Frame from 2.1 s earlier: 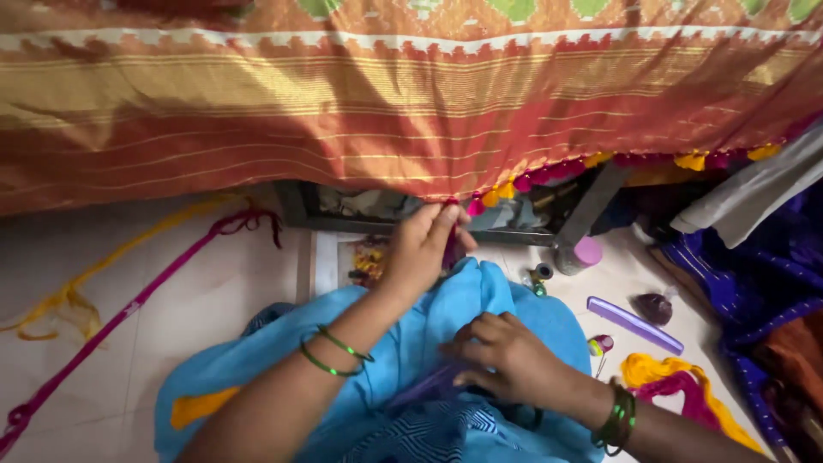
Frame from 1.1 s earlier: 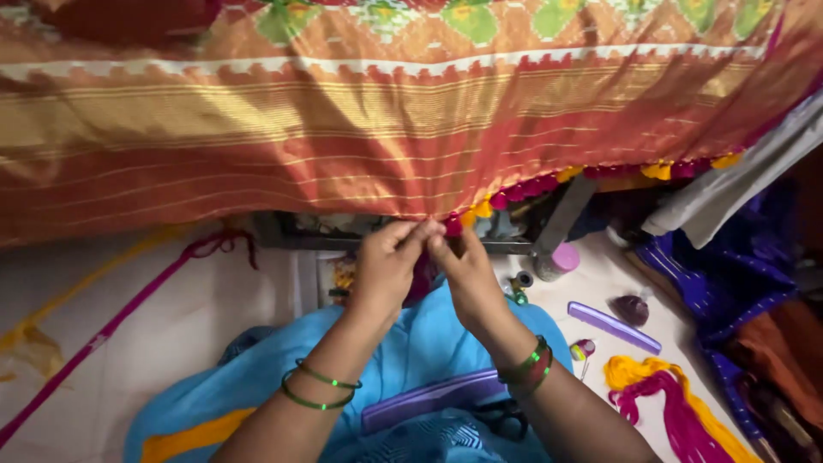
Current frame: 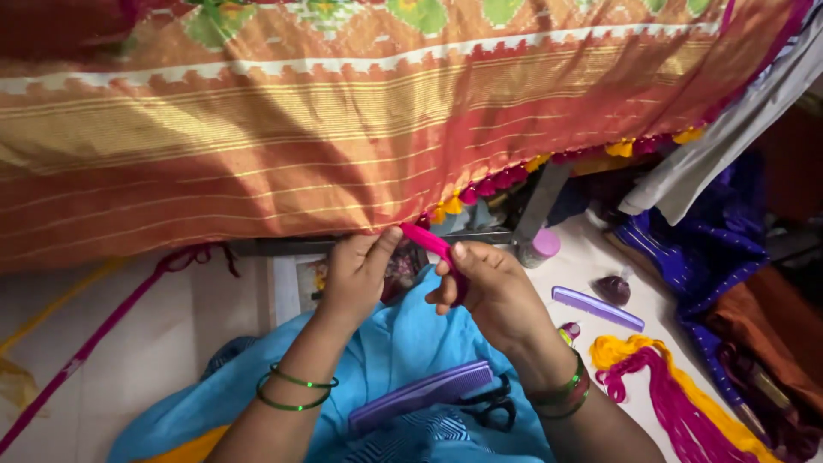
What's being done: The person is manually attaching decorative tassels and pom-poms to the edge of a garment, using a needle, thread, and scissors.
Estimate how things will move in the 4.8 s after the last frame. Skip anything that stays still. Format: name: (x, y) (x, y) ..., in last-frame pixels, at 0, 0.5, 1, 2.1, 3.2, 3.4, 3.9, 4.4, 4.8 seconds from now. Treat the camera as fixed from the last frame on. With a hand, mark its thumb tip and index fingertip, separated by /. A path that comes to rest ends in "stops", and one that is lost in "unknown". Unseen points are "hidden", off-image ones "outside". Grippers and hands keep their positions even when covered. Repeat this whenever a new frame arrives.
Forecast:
magenta silk thread bundle: (435, 247) (400, 268) (387, 239) hidden (405, 255) (391, 231) (410, 256) (403, 239) (390, 259)
left hand: (397, 230)/(412, 236) (396, 234)/(413, 234) (379, 229)/(387, 233) (396, 221)/(405, 217) (382, 212)/(395, 215) (378, 210)/(393, 212) (392, 222)/(404, 225) (392, 209)/(409, 218) (390, 207)/(405, 215)
right hand: (463, 247)/(443, 273) (406, 293)/(398, 316) (388, 203)/(385, 204) (474, 66)/(476, 72) (566, 230)/(560, 241) (654, 207)/(634, 216) (407, 283)/(385, 238) (416, 263)/(420, 233) (405, 267)/(407, 239)

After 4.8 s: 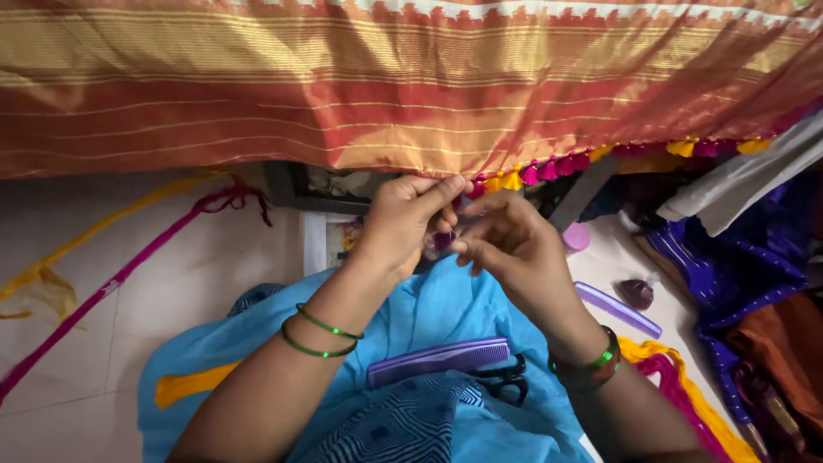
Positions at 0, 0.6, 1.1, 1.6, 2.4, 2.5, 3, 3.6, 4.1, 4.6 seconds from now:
magenta silk thread bundle: (445, 234) (441, 234) (434, 240) (426, 253) (433, 200) (437, 197) (435, 196) (432, 195) (432, 225) (435, 226)
thin gold thread: (455, 235) (485, 186) (485, 206) hidden hidden hidden hidden hidden (452, 197) (451, 195)
left hand: (455, 181)/(467, 192) (453, 187)/(453, 199) (457, 206)/(452, 217) (442, 211)/(450, 208) (434, 197)/(438, 195) (434, 197)/(441, 198) (435, 197)/(431, 190) (433, 191)/(433, 187) (438, 199)/(438, 192) (421, 196)/(423, 181)
right hand: (466, 243)/(470, 216) (521, 190)/(511, 178) (512, 223)/(500, 202) (451, 201)/(429, 188) (441, 179)/(453, 165) (445, 197)/(458, 181) (464, 208)/(456, 187) (445, 170)/(451, 160) (475, 221)/(465, 214) (427, 175)/(420, 157)

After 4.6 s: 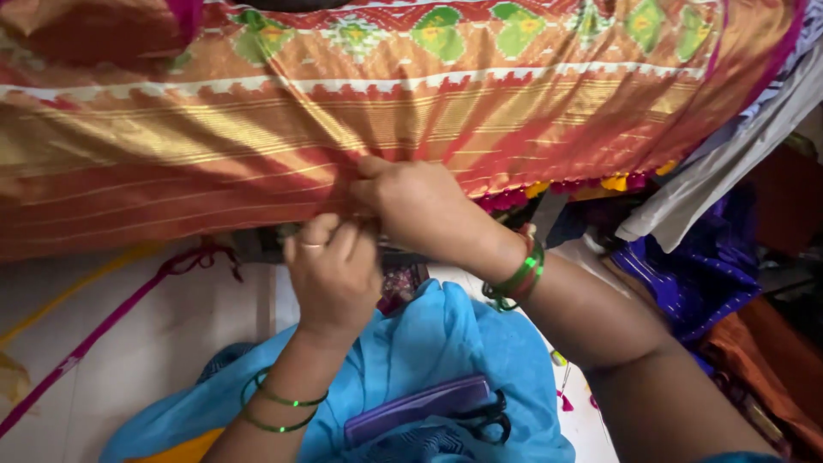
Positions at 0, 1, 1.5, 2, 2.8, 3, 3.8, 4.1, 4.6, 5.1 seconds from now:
thin gold thread: (403, 232) (401, 227) (402, 227) (400, 229) (398, 233) (397, 234) (405, 245) (408, 255) (396, 233) (399, 224)
left hand: (371, 236)/(371, 223) (394, 230)/(387, 235) (403, 239)/(399, 241) (402, 243)/(399, 235) (389, 231)/(384, 231) (390, 234)/(390, 234) (398, 258)/(394, 253) (397, 259)/(391, 254) (373, 242)/(378, 233) (380, 215)/(371, 222)
right hand: (374, 216)/(364, 200) (410, 225)/(408, 231) (410, 226)/(411, 228) (418, 234)/(411, 225) (403, 232)/(400, 219) (411, 232)/(409, 222) (411, 220)/(413, 215) (408, 246)/(411, 244) (415, 233)/(415, 230) (429, 234)/(410, 227)

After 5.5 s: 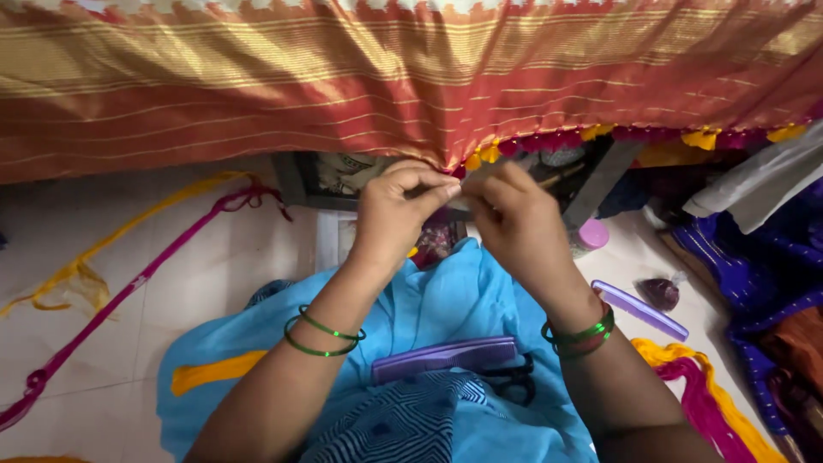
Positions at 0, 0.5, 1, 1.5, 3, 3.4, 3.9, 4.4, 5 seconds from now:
magenta silk thread bundle: (450, 184) (443, 222) (427, 187) (437, 219) (423, 206) stops
thin gold thread: (460, 190) (455, 187) (449, 184) (456, 186) (447, 186) (437, 176) (444, 167) (438, 166) (444, 188)
left hand: (453, 189)/(449, 182) (437, 183)/(436, 179) (441, 180)/(434, 177) (445, 186)/(439, 181) (414, 163)/(405, 165) (423, 166)/(412, 168) (415, 164)/(406, 166) (422, 169)/(414, 170) (435, 183)/(434, 183)
right hand: (470, 198)/(465, 187) (451, 182)/(444, 161) (463, 182)/(456, 168) (469, 184)/(470, 172) (494, 172)/(496, 164) (455, 177)/(456, 166) (479, 171)/(485, 165) (453, 171)/(457, 155) (453, 197)/(456, 192)

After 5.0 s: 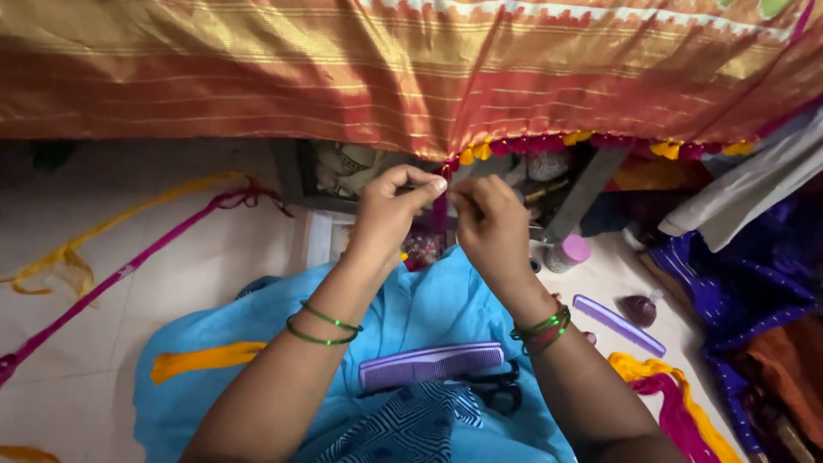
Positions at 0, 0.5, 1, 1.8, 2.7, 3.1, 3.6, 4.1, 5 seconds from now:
black-handled scissors: (489, 382) (485, 383) (552, 400) (516, 245) (581, 220) (549, 189) (520, 176) (542, 266) hidden
magenta silk thread bundle: (440, 210) (440, 210) (440, 210) (426, 207) (410, 179) (425, 176) (421, 186) (395, 216) (403, 255)
thin gold thread: (447, 188) (448, 178) (450, 160) (431, 163) hidden hidden hidden hidden hidden
left hand: (439, 183)/(437, 183) (446, 184)/(443, 184) (441, 170)/(435, 170) (421, 163)/(415, 169) (432, 127)/(430, 111) (431, 157)/(440, 164) (431, 167)/(441, 171) (405, 193)/(414, 195) (394, 220)/(389, 190)
right hand: (456, 196)/(459, 192) (484, 358)/(480, 343) (582, 425)/(574, 410) (551, 301)/(555, 305) (597, 276)/(610, 239) (576, 242)/(580, 203) (559, 220)/(553, 188) (571, 309)/(558, 278) (456, 276)/(454, 269)

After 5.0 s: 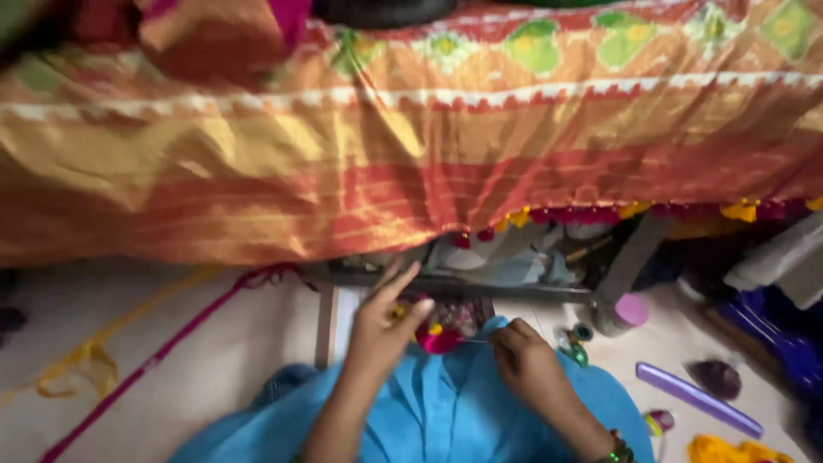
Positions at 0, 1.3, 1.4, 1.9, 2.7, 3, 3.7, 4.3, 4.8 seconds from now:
magenta silk thread bundle: (437, 338) hidden hidden hidden (460, 300) (460, 308) (483, 284) (486, 283) (476, 287)
sewing needle: (481, 341) hidden hidden hidden hidden (485, 254) (519, 238) (514, 240) (522, 234)
left hand: (425, 299)/(419, 268) (456, 266)/(461, 262) (456, 265)/(461, 259) (456, 264)/(461, 262) (461, 257)/(473, 272) (471, 260)/(486, 264) (470, 258)/(482, 289) (469, 260)/(489, 277) (474, 249)/(491, 248)
right hand: (491, 351)/(488, 343) (487, 268)/(474, 267) (489, 269)/(477, 267) (491, 268)/(481, 266) (485, 277)/(490, 266) (492, 264)/(495, 254) (514, 236)/(528, 237) (525, 229)/(522, 232) (532, 220)/(537, 222)

